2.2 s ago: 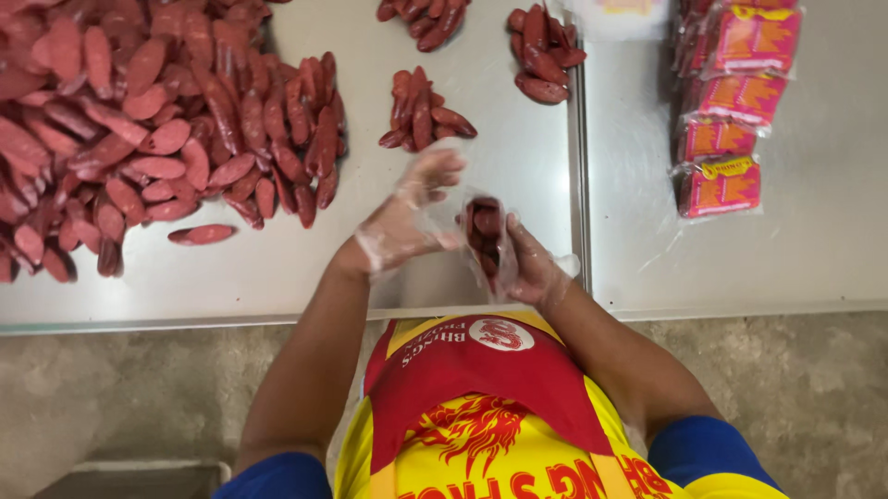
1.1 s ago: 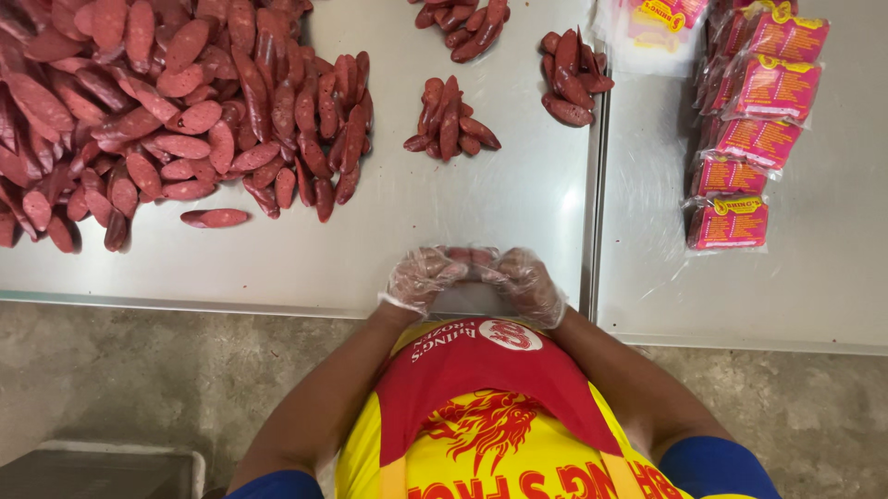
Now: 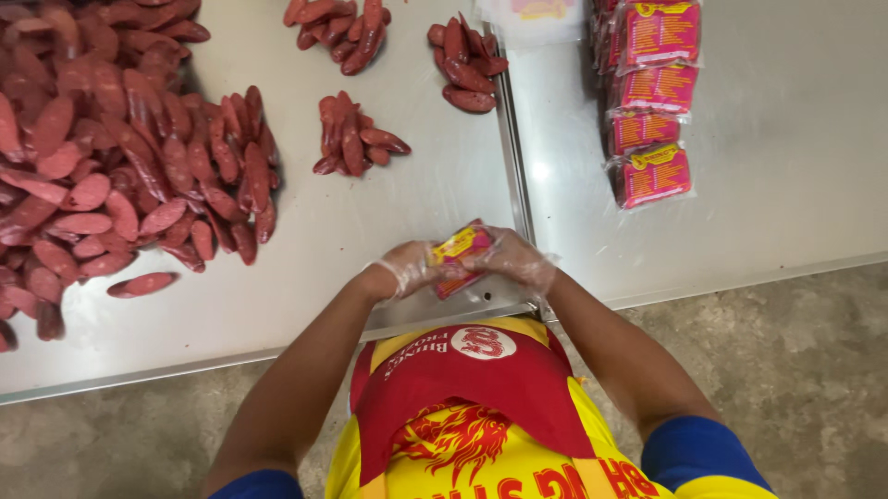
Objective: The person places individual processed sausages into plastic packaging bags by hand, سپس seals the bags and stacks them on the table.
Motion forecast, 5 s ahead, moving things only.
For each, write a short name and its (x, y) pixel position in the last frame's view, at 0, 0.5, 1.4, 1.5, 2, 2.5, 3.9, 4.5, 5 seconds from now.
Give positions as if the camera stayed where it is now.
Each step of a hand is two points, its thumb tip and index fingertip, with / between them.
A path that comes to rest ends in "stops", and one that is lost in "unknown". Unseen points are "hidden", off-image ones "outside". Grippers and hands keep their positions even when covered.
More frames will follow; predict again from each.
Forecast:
pink printed sausage bag: (462, 258) (647, 148) (660, 106) stops
pink printed sausage bag: hidden outside outside outside outside outside (351, 242) (304, 223) (343, 232)
bunch of red sausage slices: (354, 136) (352, 126) (388, 171) (403, 175) (345, 225) (330, 256) stops
left hand: (458, 277)/(449, 262) (324, 96)/(295, 98) (432, 200)/(395, 164) (439, 209)/(412, 170) (365, 253)/(371, 232) (431, 201)/(401, 169) (364, 250)/(352, 249) (306, 263)/(299, 251) (328, 260)/(321, 242)
right hand: (464, 271)/(460, 242) (657, 147)/(664, 137) (627, 94)/(639, 72) (579, 75)/(589, 45) (546, 1)/outside outside (374, 239)/(384, 241) (353, 231)/(359, 240) (381, 218)/(371, 220)

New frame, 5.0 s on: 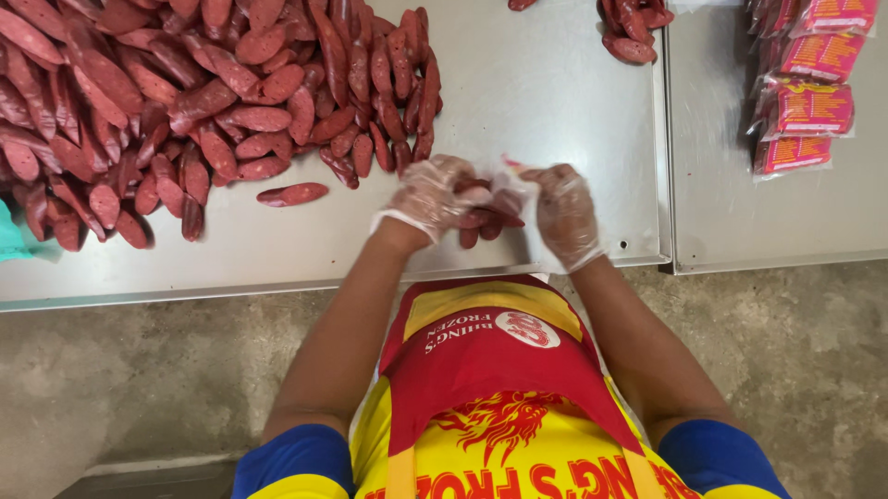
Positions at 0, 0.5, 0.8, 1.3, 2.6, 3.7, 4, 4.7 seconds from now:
pink printed sausage bag: (513, 184) (598, 184) (607, 191) (605, 200) (611, 206) (589, 201) (588, 203) (604, 204)
left hand: (477, 211)/(468, 189) (483, 221)/(474, 206) (518, 240)/(504, 234) (530, 266)/(517, 244) (508, 239)/(517, 217) (537, 224)/(534, 219) (480, 224)/(494, 207) (534, 247)/(521, 236)
right hand: (538, 175)/(525, 174) (578, 196)/(570, 195) (569, 211)/(580, 198) (562, 220)/(561, 195) (582, 224)/(587, 204) (552, 235)/(546, 220) (556, 237)/(550, 218) (576, 236)/(584, 196)

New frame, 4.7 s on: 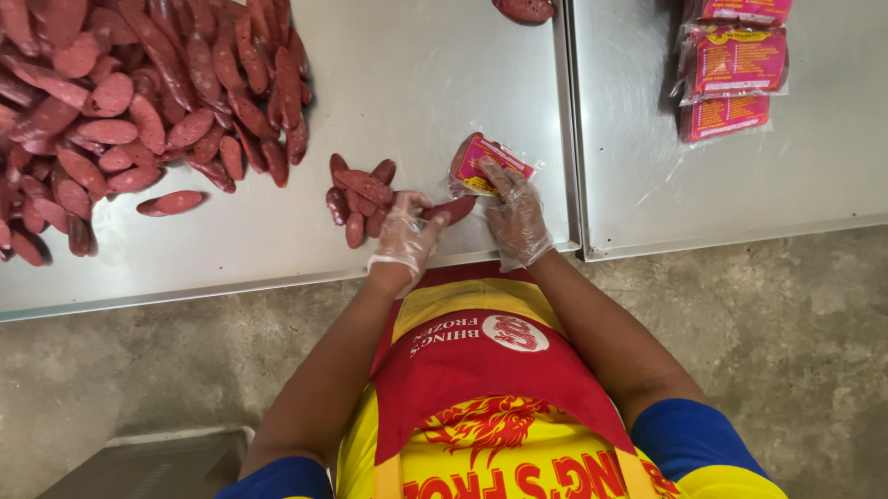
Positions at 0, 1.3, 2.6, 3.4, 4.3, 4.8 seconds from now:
pink printed sausage bag: (490, 168) (491, 176) (471, 159) (469, 155) (495, 182) (483, 185)
red sausage slice: (365, 184) (365, 184) (463, 218) hidden hidden hidden
red sausage slice: hidden hidden (358, 202) (358, 202) (399, 244) (452, 231)
left hand: (442, 221)/(429, 211) (446, 217)/(451, 218) (453, 225)/(450, 223) (454, 198)/(453, 192) (404, 246)/(402, 230) (447, 242)/(447, 215)
right hand: (493, 204)/(485, 161) (490, 228)/(485, 198) (486, 180)/(479, 176) (430, 188)/(411, 183) (479, 230)/(482, 194) (477, 221)/(467, 206)

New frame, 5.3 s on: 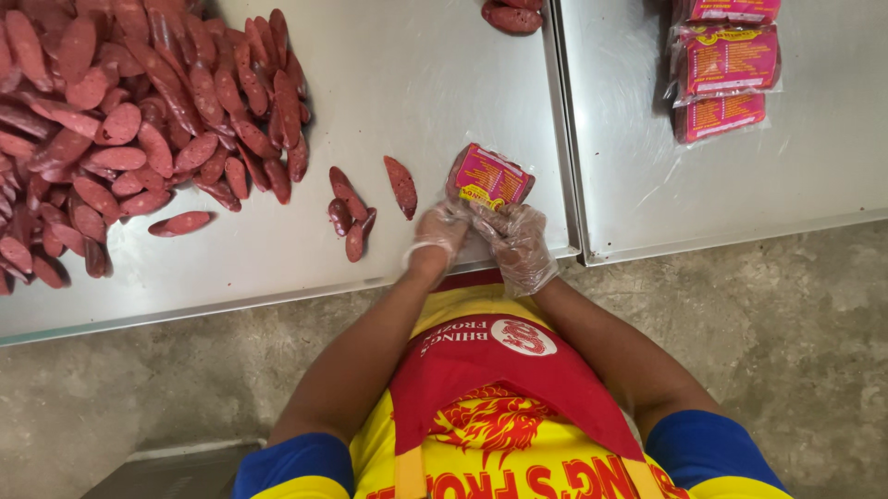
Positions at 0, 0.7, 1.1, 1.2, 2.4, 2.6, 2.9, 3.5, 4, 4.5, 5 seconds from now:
pink printed sausage bag: (488, 182) (491, 180) (488, 180) (490, 179) (502, 172) (500, 169) (504, 173) (490, 179) stops
red sausage slice: (401, 186) (423, 214) (459, 228) (461, 223) hidden hidden hidden hidden hidden hidden hidden
red sausage slice: (340, 216) (340, 216) (340, 216) (340, 216) (343, 206) (335, 203) (327, 189) hidden hidden hidden hidden
red sausage slice: (359, 236) (359, 236) (359, 236) (359, 236) (359, 236) (359, 236) (359, 236) (359, 236) (359, 236) (417, 234) hidden
left hand: (461, 216)/(459, 218) (429, 224)/(414, 221) (461, 244)/(467, 224) (462, 238)/(467, 216) (374, 219)/(356, 213) (370, 208)/(343, 198) (353, 206)/(343, 197) (472, 228)/(463, 219) (484, 225)/(477, 221) (400, 242)/(399, 235) (478, 203)/(482, 207)
right hand: (479, 225)/(473, 209) (485, 232)/(465, 203) (464, 218)/(458, 201) (464, 220)/(458, 200) (484, 206)/(472, 186) (487, 195)/(485, 163) (504, 207)/(523, 171) (487, 235)/(493, 237) (491, 235)/(494, 236) (489, 221)/(493, 221) (486, 226)/(480, 206)

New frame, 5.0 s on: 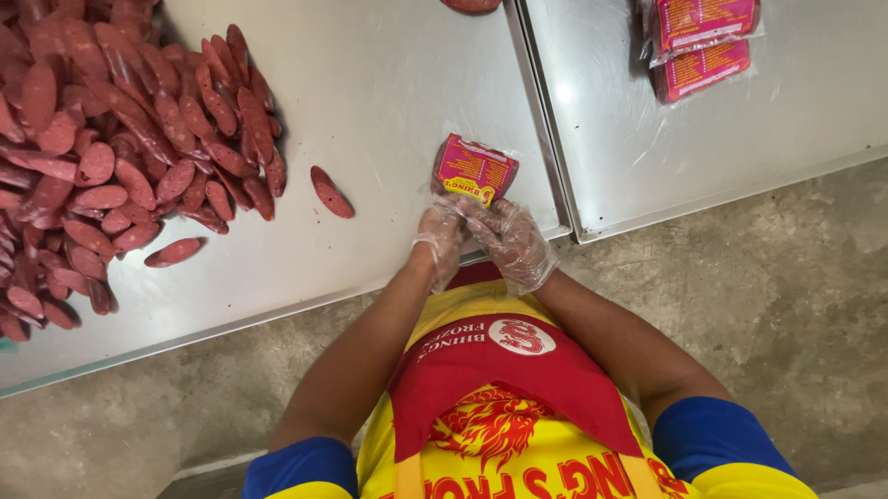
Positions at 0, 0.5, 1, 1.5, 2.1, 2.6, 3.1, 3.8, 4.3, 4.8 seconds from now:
pink printed sausage bag: (475, 172) (474, 177) (471, 179) (469, 177) (476, 172) (476, 172) (473, 205) (457, 202) (362, 294) (324, 321)
red sausage slice: (332, 193) (332, 193) (367, 220) hidden hidden hidden hidden hidden hidden hidden
left hand: (463, 198)/(468, 201) (438, 212)/(435, 209) (368, 232)/(359, 217) (452, 205)/(460, 202) (439, 199)/(442, 168) (442, 217)/(458, 170) (441, 199)/(455, 171) (455, 179)/(448, 183) (379, 264)/(358, 222) (346, 253)/(365, 242)
right hand: (469, 224)/(461, 203) (469, 230)/(458, 216) (468, 218)/(466, 204) (460, 217)/(454, 204) (484, 217)/(480, 168) (496, 215)/(487, 172) (506, 184)/(494, 167) (483, 164)/(448, 159) (400, 222)/(373, 233) (383, 240)/(356, 253)

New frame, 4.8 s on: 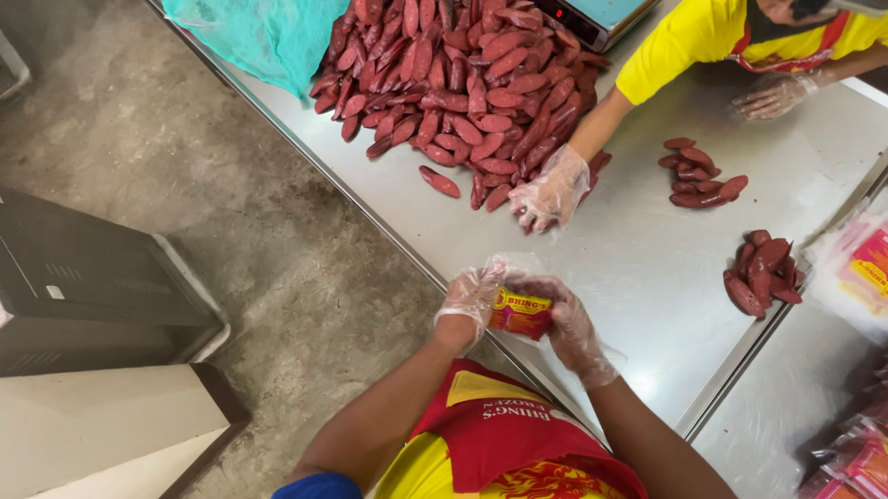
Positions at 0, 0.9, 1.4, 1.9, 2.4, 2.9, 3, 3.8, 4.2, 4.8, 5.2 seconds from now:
pink printed sausage bag: (520, 310) (556, 311) (598, 334) (625, 353) outside outside outside stops
pink printed sausage bag: (863, 263) (863, 263) (863, 263) (863, 263) (863, 263) (863, 263) (863, 263) (863, 263) outside (818, 299) (639, 322)
bunch of red sausage slices: (762, 273) (762, 273) (762, 273) (762, 273) (762, 273) (762, 273) (762, 273) (795, 291) (664, 269) (624, 246) (624, 246)
left hand: (502, 273)/(512, 281) (551, 299)/(552, 301) (565, 325)/(583, 307) (584, 358)/(597, 332) (609, 314)/(605, 313) (639, 279)/(631, 272) (675, 253)/(667, 236) (726, 327)/(735, 328) (586, 311)/(598, 319) (766, 302)/(771, 252) (684, 308)/(677, 285)
right hand: (565, 307)/(523, 286) (577, 318)/(571, 316) (593, 319)/(593, 308) (595, 358)/(605, 334) (869, 416)/(876, 411) outside outside (878, 286)/outside (876, 268)/(883, 272) (831, 278)/(822, 283) (690, 320)/(671, 320)

